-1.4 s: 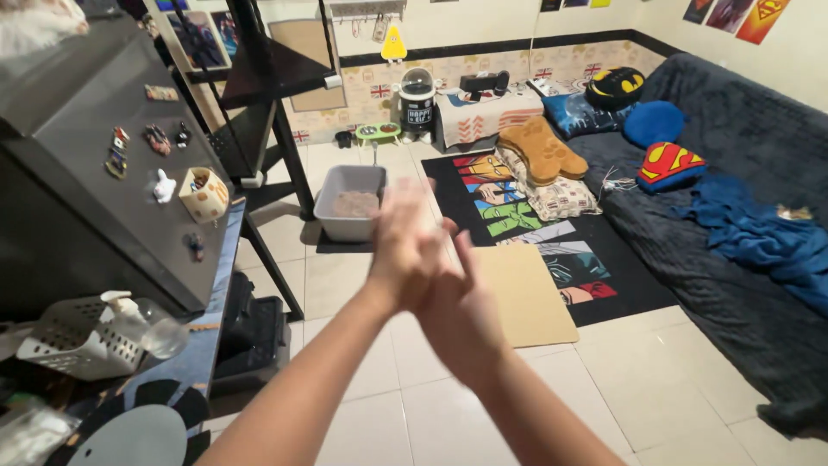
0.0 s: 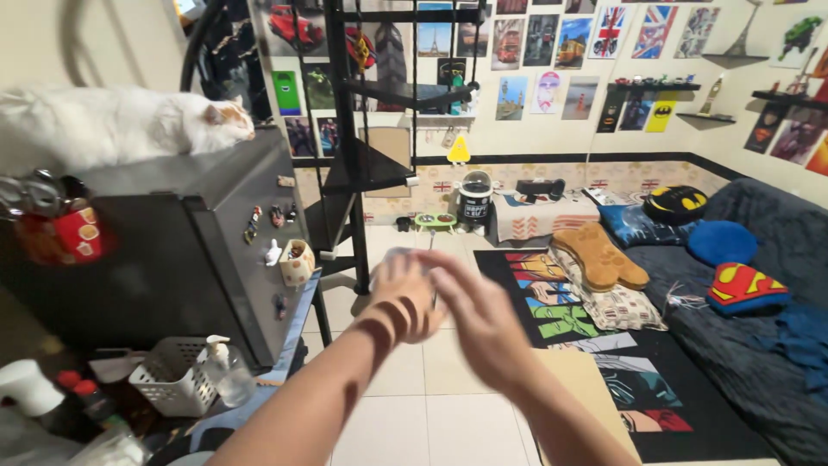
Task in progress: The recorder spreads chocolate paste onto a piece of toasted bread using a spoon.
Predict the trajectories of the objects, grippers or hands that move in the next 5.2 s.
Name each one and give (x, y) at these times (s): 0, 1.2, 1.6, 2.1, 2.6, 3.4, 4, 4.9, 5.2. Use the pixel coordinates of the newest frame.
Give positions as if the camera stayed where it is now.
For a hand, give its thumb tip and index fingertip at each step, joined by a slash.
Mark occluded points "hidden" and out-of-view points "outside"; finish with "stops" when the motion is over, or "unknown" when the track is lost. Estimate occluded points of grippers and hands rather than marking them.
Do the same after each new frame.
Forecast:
left hand: (440, 298)/(430, 247) (548, 283)/(516, 259) (583, 338)/(572, 321) (511, 314)/(468, 304) (436, 355)/(433, 310) (419, 325)/(421, 322) (537, 433)/(541, 367) (314, 449)/(373, 427) outside/(344, 460)
right hand: (441, 272)/(420, 253) (541, 218)/(499, 210) (532, 278)/(463, 306) (500, 304)/(453, 310) outside/(314, 418) (408, 396)/(414, 320) (535, 321)/(448, 305) (395, 410)/(353, 423) outside

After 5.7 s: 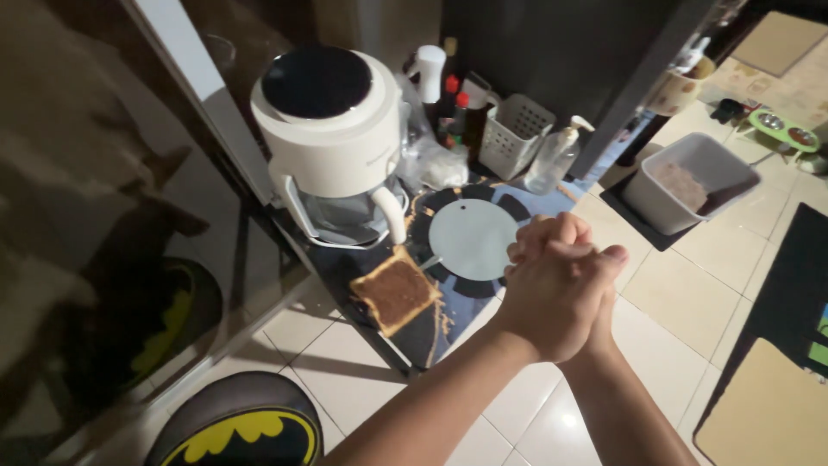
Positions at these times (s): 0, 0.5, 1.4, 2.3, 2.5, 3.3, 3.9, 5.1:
left hand: (619, 258)/(590, 260) (459, 167)/(449, 164) (294, 239)/(304, 248) (336, 242)/(338, 248) (343, 244)/(345, 250) (256, 251)/(261, 252) (297, 232)/(300, 235) (357, 207)/(358, 213)
right hand: (569, 244)/(551, 257) (440, 161)/(413, 165) (506, 267)/(503, 276) (540, 311)/(526, 306) (542, 321)/(527, 317) (494, 263)/(482, 261) (526, 245)/(525, 254) (572, 279)/(557, 292)

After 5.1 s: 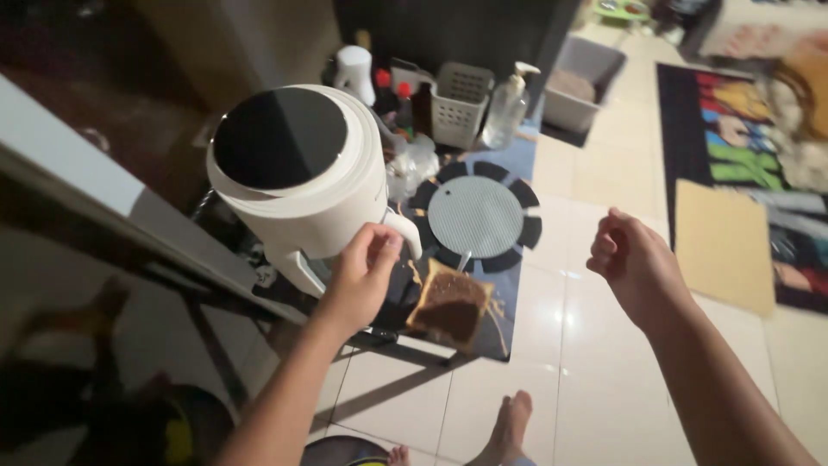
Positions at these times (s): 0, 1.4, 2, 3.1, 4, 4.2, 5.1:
left hand: (399, 240)/(397, 246) (510, 270)/(504, 272) (502, 244)/(501, 247) (575, 398)/(567, 385) (380, 283)/(389, 286) (367, 270)/(379, 274) (348, 254)/(359, 260)
right hand: (617, 211)/(613, 228) outside (824, 432)/(790, 449) outside outside outside (554, 424)/(531, 449)

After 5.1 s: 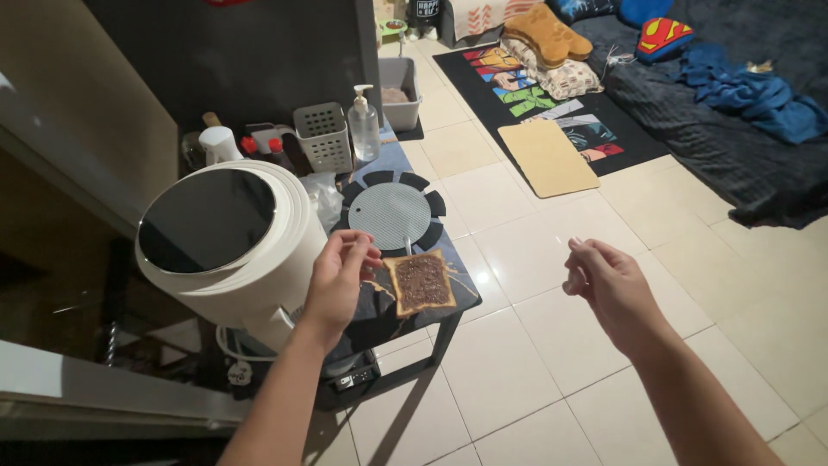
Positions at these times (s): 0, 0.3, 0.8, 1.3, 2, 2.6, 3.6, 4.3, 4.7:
toast with chocolate spread: (420, 282) (420, 282) (420, 282) (420, 282) (420, 282) (416, 276) (410, 276) (407, 272) (409, 262)
left hand: (365, 241)/(373, 244) (367, 242)/(374, 246) (362, 238)/(368, 244) (377, 262)/(377, 267) (381, 263)/(383, 269) (389, 269)/(390, 274) (381, 267)/(382, 271) (382, 264)/(380, 268) (389, 257)/(384, 259)
right hand: (575, 240)/(574, 266) (572, 220)/(566, 243) (491, 199)/(487, 214) (457, 212)/(454, 223) (452, 235)/(445, 247) (445, 252)/(439, 260) (442, 238)/(434, 250) (408, 222)/(404, 234) (406, 215)/(404, 224)

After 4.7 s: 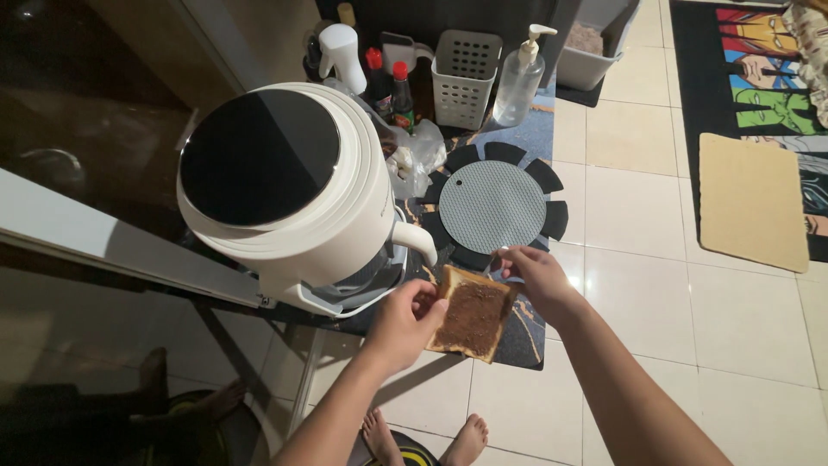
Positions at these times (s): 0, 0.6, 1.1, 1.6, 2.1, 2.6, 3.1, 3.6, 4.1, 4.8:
metal spoon: (490, 268) (519, 236) (545, 337) (476, 349) (478, 328) (490, 298) (483, 298) (496, 303) (515, 307) (508, 309)
right hand: (503, 251)/(495, 259) (575, 248)/(562, 250) (576, 374)/(558, 373) (500, 371)/(510, 369) (497, 344)/(503, 334) (499, 302)/(505, 301) (499, 304)/(507, 302) (509, 313)/(523, 316) (527, 320)/(532, 325) (525, 331)/(534, 340)

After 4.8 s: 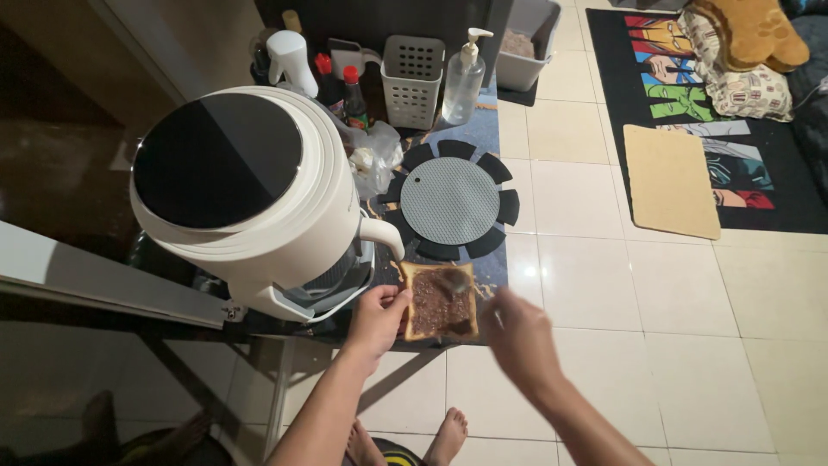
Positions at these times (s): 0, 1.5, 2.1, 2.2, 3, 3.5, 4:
metal spoon: (474, 289) (465, 330) (467, 342) (483, 345) (466, 328) (468, 316) (455, 334)
right hand: (491, 305)/(500, 311) (477, 354)/(487, 361) (480, 365)/(487, 381) (486, 365)/(492, 381) (485, 334)/(489, 348) (491, 324)/(492, 340) (479, 322)/(487, 339)

